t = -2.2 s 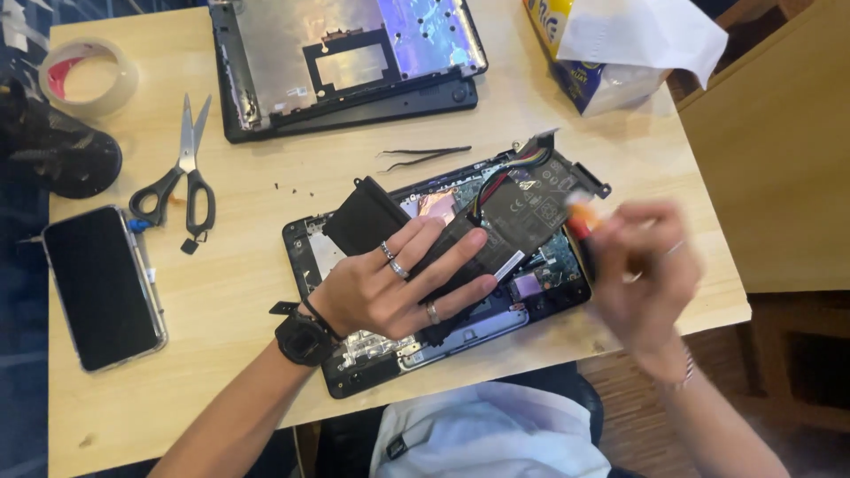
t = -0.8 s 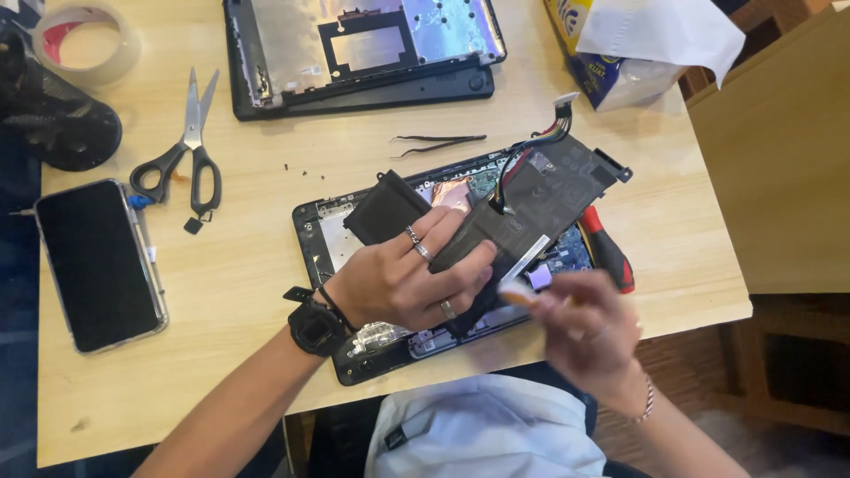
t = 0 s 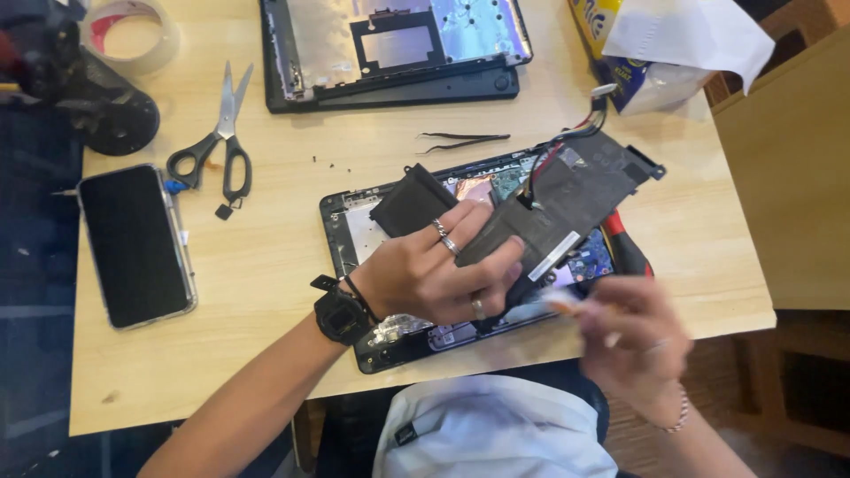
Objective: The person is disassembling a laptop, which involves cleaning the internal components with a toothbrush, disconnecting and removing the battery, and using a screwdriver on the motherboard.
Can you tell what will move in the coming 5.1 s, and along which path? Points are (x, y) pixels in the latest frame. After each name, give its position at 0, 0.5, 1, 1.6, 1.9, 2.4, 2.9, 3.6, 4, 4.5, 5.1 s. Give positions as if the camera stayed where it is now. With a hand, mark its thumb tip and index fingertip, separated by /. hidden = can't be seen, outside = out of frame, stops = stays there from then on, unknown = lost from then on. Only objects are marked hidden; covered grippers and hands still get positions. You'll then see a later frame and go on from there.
black L-shaped laptop battery: (521, 223) (559, 206) (547, 198) (474, 193) (465, 186) (468, 190) (461, 183) (427, 145) (418, 141) stops
orange and white toothbrush: (587, 313) (686, 246) (633, 109) (650, 201) (591, 318) (516, 341) (532, 322) (526, 340) (525, 330) (550, 279) (552, 262)
left hand: (506, 275)/(516, 248) (536, 261)/(544, 255) (417, 158)/(456, 122) (456, 190)/(472, 184) (432, 174)/(449, 170) (431, 177)/(406, 195) (422, 163)/(414, 179) (379, 139)/(380, 157) (362, 135)/(427, 123) (368, 137)/(436, 125) (368, 139)/(422, 134)
right hand: (581, 307)/(585, 316) (613, 217)/(650, 238) (574, 97)/(563, 106) (630, 205)/(613, 160) (586, 326)/(569, 324) (534, 349)/(516, 331) (547, 327)/(533, 311) (536, 348)/(523, 330) (531, 349)/(521, 323) (503, 300)/(492, 296) (496, 286)/(493, 294)

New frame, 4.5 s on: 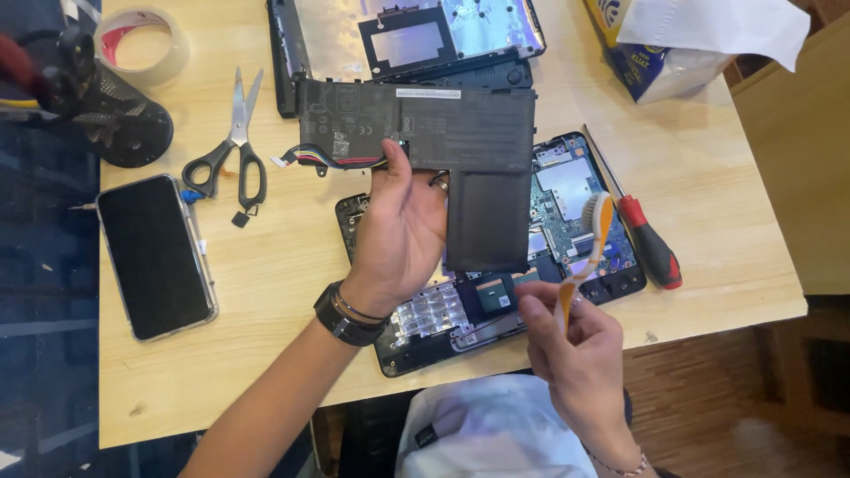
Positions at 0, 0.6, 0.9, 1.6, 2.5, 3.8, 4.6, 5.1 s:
black L-shaped laptop battery: (445, 138) (437, 137) (436, 136) (440, 136) (472, 153) (469, 142) (472, 137) (450, 133)
orange and white toothbrush: (578, 275) (580, 258) (582, 269) (812, 318) (650, 228) (645, 288) (631, 256) (581, 309)
left hand: (389, 139)/(457, 124) (390, 141)/(444, 134) (385, 142)/(427, 130) (393, 141)/(451, 123) (494, 208)/(507, 226) (480, 197)/(507, 206) (484, 203)/(514, 200) (484, 199)/(444, 254)
right hand: (530, 298)/(517, 294) (522, 285)/(520, 292) (528, 294)/(523, 302) (811, 286)/(771, 288) (598, 235)/(583, 217) (587, 302)/(577, 285) (565, 277)/(558, 283) (571, 331)/(581, 306)

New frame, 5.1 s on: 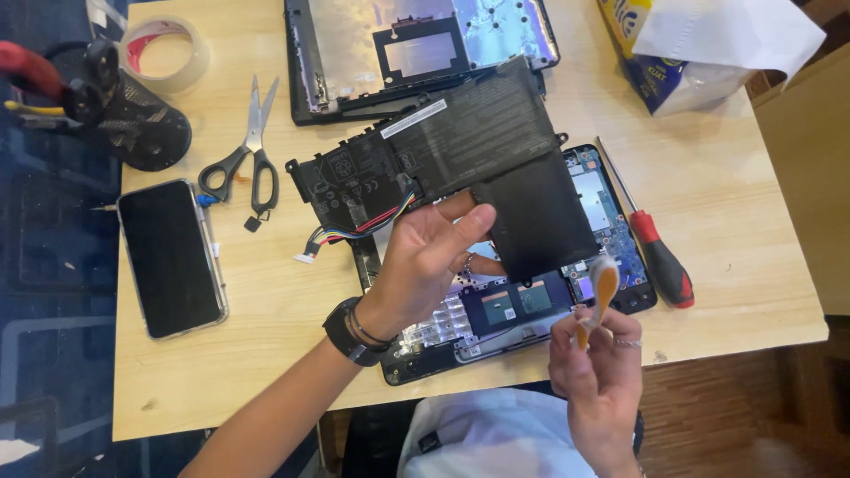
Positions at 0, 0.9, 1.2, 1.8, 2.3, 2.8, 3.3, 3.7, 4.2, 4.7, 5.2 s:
black L-shaped laptop battery: (452, 154) (475, 193) (487, 202) (514, 207) outside outside (418, 1) (432, 9) stops
orange and white toothbrush: (587, 325) (569, 276) (629, 270) (687, 274) (615, 19) outside (532, 14) (571, 56) (681, 173) (592, 116) (577, 134)
left hand: (489, 214)/(448, 267) (512, 250)/(534, 243) (518, 251)/(520, 242) (537, 256)/(565, 241) (509, 229)/(510, 172) (514, 232)/(526, 196) (515, 237)/(528, 205) (493, 217)/(507, 190) (407, 182)/(391, 175) (368, 176)/(337, 205) (366, 168)/(341, 188)
right hand: (576, 347)/(587, 322) (587, 303)/(590, 284) (634, 293)/(638, 274) (625, 299)/(624, 313) (559, 49)/(558, 65) (494, 27)/(496, 42) (501, 38)/(516, 58) (546, 83)/(552, 107) (660, 203)/(667, 201) (580, 141)/(595, 126) (569, 155)/(585, 144)

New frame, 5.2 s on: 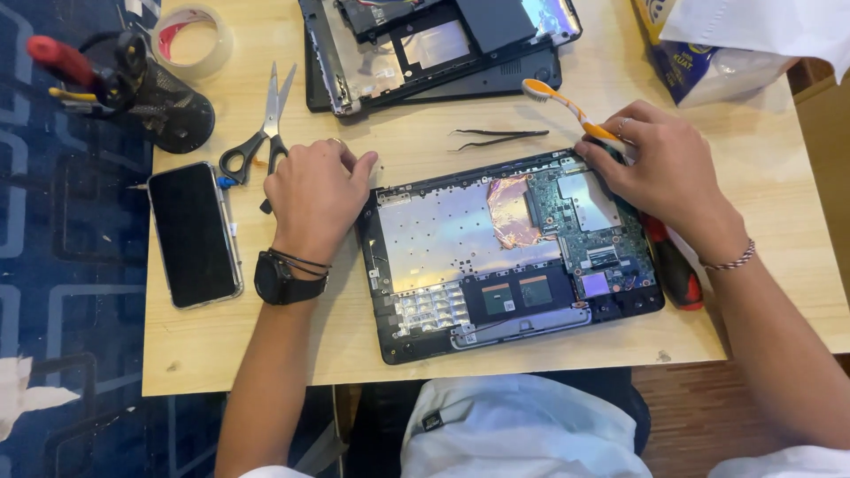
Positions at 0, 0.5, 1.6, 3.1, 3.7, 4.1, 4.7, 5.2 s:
orange and white toothbrush: (590, 126) (593, 131) (626, 110) (652, 110) stops
red and black screwdriver: (655, 230) (655, 230) (655, 230) outside (716, 54) (704, 52) (701, 66) (695, 69)
left hand: (374, 156)/(350, 175) (350, 162)/(359, 157) (349, 155)/(344, 162) (416, 134)/(407, 148) (397, 132)/(387, 137) (400, 132)/(392, 141) (611, 143)/(627, 73) (634, 126)/(648, 121)
right hand: (580, 148)/(599, 137) (586, 152)/(600, 135) (644, 120)/(652, 105) outside outside outside (747, 32)/outside (673, 41)/outside

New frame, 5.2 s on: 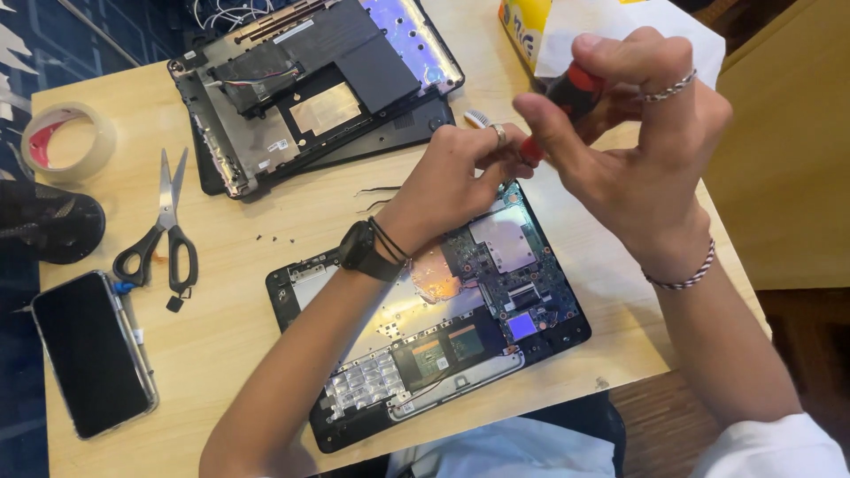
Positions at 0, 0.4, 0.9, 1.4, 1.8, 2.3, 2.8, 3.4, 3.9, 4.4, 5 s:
red and black screwdriver: (551, 122) (533, 138) (561, 109) (558, 120) (560, 121) (552, 112) (554, 117) (541, 118) (567, 126) (626, 105) (608, 94)
left hand: (523, 169)/(533, 163) (520, 170)/(521, 174) (532, 169)/(536, 155) (535, 170)/(550, 167) (534, 182)/(541, 166) (524, 183)/(534, 161) (527, 181)/(531, 175) (534, 192)/(510, 180) (530, 187)/(521, 176) (511, 181)/(516, 163) (383, 167)/(385, 173)
right hand: (519, 103)/(588, 53) (530, 123)/(540, 82) (557, 81)/(609, 41) (542, 96)/(622, 77) (516, 107)/(577, 64) (540, 91)/(593, 47) (549, 92)/(593, 41) (525, 116)/(583, 47) (520, 110)/(587, 48) (604, 51)/(731, 8) (614, 30)/(688, 42)

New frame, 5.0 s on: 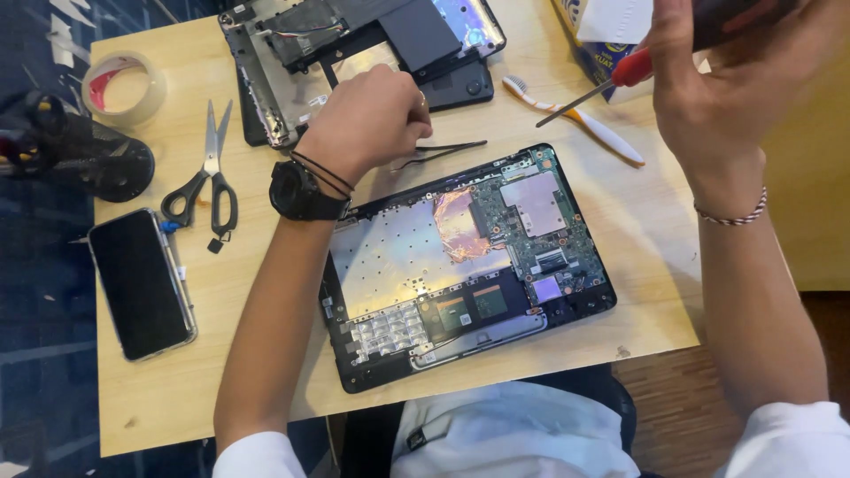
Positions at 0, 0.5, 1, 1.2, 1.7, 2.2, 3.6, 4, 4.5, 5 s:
red and black screwdriver: (651, 60) (639, 71) (636, 73) (632, 77) (590, 104) (552, 128) (516, 106) (499, 101) (496, 115) (484, 123)
left hand: (417, 129)/(419, 135) (422, 123)/(421, 129) (424, 120)/(422, 131) (419, 119)/(423, 130) (428, 122)/(423, 125) (474, 121)/(465, 123) (511, 173)/(496, 171) (498, 177)/(481, 168) (503, 198)/(472, 165) (495, 188)/(467, 167)
right hand: outside outside (650, 6)/outside (644, 13)/outside (573, 63)/(665, 16) (532, 98)/(608, 45) (485, 105)/(539, 11) (463, 62)/(511, 50) (507, 124)/(494, 85) (495, 130)/(485, 83)

